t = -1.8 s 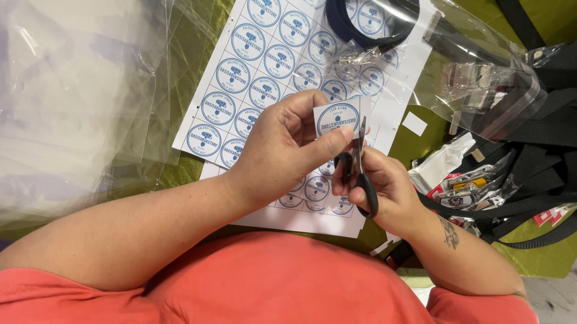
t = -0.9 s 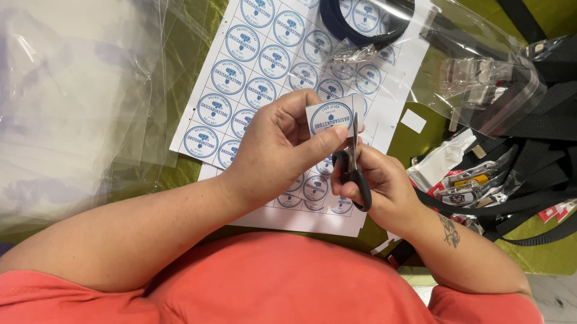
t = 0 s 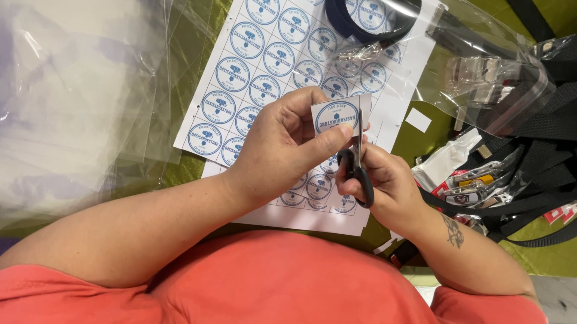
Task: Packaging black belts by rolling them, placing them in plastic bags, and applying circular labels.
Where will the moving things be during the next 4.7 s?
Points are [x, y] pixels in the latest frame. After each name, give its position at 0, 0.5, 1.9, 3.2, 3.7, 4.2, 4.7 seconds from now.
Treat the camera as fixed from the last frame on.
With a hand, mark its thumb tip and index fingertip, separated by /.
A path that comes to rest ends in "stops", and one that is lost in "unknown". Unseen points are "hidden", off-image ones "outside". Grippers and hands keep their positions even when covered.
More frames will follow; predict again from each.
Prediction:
black-handled scissors: [357, 162] [352, 164] [357, 167] [344, 177] stops
small blue logo label: [336, 118] [328, 125] [336, 137] [356, 152] [355, 162] [367, 143] [382, 157]
left hand: [348, 130]/[335, 130] [338, 120]/[326, 122] [345, 131]/[336, 133] [367, 150]/[359, 137] [360, 163]/[365, 149] [349, 145]/[369, 107] [362, 160]/[374, 132]
right hand: [345, 184]/[346, 181] [340, 187]/[344, 180] [343, 189]/[345, 183] [383, 171]/[389, 145] [388, 170]/[387, 157] [404, 143]/[398, 122] [401, 153]/[389, 148]

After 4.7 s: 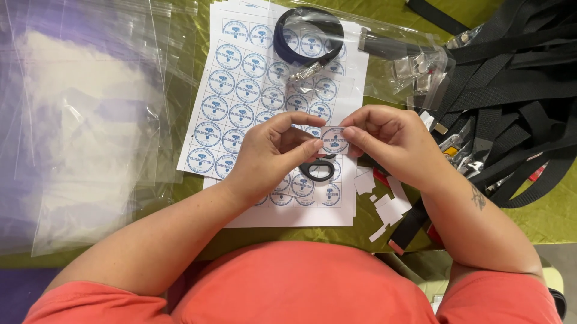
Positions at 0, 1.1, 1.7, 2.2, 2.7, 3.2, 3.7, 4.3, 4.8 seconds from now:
small blue logo label: [334, 140] [449, 89] [386, 67] [362, 100] [335, 92] [318, 92] [320, 87] [314, 92] [309, 96]
clear bag with rolled black belt: [352, 58] [352, 58] [335, 50] [344, 80] [339, 79] [338, 83] [336, 86] stops
left hand: [318, 145]/[324, 122] [281, 97]/[262, 52] [279, 99]/[275, 59] [289, 109]/[280, 63] [289, 112]/[285, 62] [294, 110]/[288, 66] [294, 117]/[286, 62] [297, 116]/[290, 66] [298, 115]/[292, 66]
right hand: [348, 133]/[339, 133] [460, 94]/[458, 96] [393, 65]/[393, 65] [374, 99]/[371, 99] [348, 84]/[342, 82] [329, 89]/[325, 90] [332, 85]/[325, 82] [325, 86]/[323, 97] [315, 91]/[319, 97]

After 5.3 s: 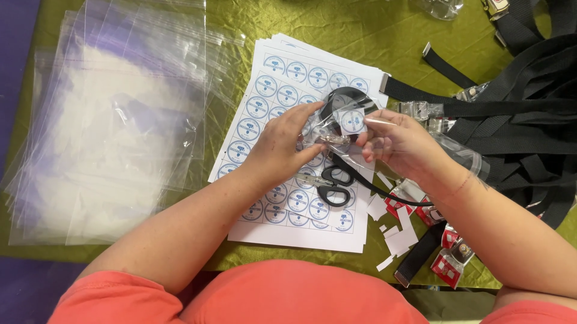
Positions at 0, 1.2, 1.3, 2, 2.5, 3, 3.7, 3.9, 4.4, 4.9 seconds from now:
small blue logo label: [352, 121] [342, 149] [342, 148] [340, 147] hidden hidden hidden hidden hidden hidden
clear bag with rolled black belt: [361, 125] [364, 128] [363, 128] [363, 126] [373, 126] [417, 101] [385, 102] [373, 92] [348, 96] [352, 96]
left hand: [321, 145]/[322, 102] [321, 145]/[322, 107] [320, 146]/[322, 105] [314, 143]/[323, 104] [318, 146]/[329, 122] [349, 154]/[330, 93] [348, 109]/[353, 92] [333, 101]/[338, 82] [314, 84]/[318, 68] [316, 83]/[318, 87]
right hand: [367, 120]/[363, 124] [358, 150]/[353, 145] [357, 150]/[352, 143] [371, 152]/[360, 134] [500, 167]/[453, 132] [508, 56]/[466, 71] unknown

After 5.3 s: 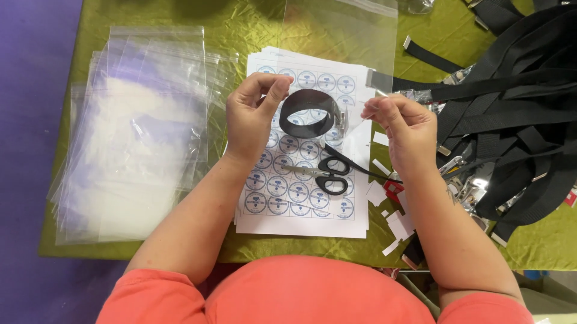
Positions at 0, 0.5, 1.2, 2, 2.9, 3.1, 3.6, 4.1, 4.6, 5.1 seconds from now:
clear bag with rolled black belt: [325, 90] [322, 100] [326, 102] [322, 124] [334, 125] [333, 124] [388, 71] outside outside outside
left hand: [287, 78]/[290, 82] [284, 82]/[261, 75] [292, 98]/[290, 79] [268, 70]/[301, 83] [307, 105]/[309, 106] [311, 108]/[305, 99] [338, 144]/[322, 91] [330, 174]/[337, 144] [326, 165]/[333, 141] [326, 164]/[333, 139]
right hand: [382, 101]/[373, 102] [384, 107]/[408, 82] [376, 121]/[376, 103] [385, 109]/[380, 112] [364, 113]/[352, 112] [355, 119]/[346, 116] [408, 71]/[403, 69] outside outside outside

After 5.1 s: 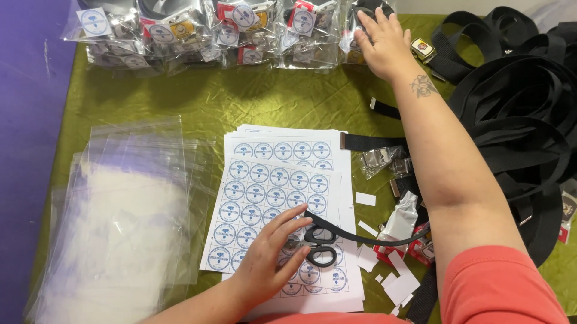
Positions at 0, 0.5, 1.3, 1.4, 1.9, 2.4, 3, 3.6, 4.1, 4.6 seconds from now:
clear bag with rolled black belt: [363, 29] [368, 59] stops
black webbing belt with tagged buckle: hidden hidden hidden hidden [451, 141] [474, 139] [456, 122] [445, 117] [425, 109] [397, 131]
black webbing belt with metal tip: [370, 241] [370, 241] [376, 239] [375, 236] [369, 270] stops
left hand: [307, 249]/[311, 221] [308, 254]/[314, 234] [320, 243]/[327, 199] [323, 225]/[326, 189] [333, 184]/[325, 138] [324, 179]/[317, 137] [324, 182]/[318, 141] [324, 179]/[317, 134] [357, 179]/[358, 132] [339, 164]/[345, 158]
right hand: [357, 31]/[360, 13] [376, 56]/[381, 25] [379, 218]/[373, 218] [379, 213]/[373, 215] [449, 145]/[436, 120] [469, 132]/[472, 137] [448, 110]/[467, 122] unknown

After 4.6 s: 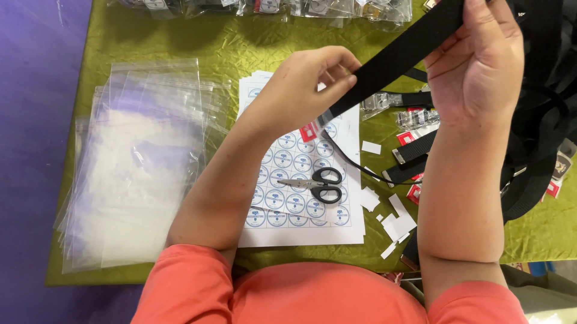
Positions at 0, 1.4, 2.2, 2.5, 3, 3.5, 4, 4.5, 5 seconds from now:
black webbing belt with tagged buckle: [410, 50] [302, 75] [182, 78] [145, 66] [117, 64] [127, 64] [131, 140] [139, 145] [138, 137]
left hand: [353, 82]/[359, 79] [284, 68]/[276, 74] [306, 77]/[304, 86] [251, 51]/[254, 56] [224, 37]/[230, 43] [278, 57]/[268, 66] [377, 91]/[363, 101] [353, 115]/[335, 125] [334, 106]/[330, 100]
right hand: outside [408, 52]/[388, 41] [417, 47]/[399, 34] [454, 33]/[441, 16] [450, 36]/[458, 6] [451, 43]/[456, 20] [389, 91]/[393, 69] [450, 54]/[466, 47] [449, 35]/[450, 30]

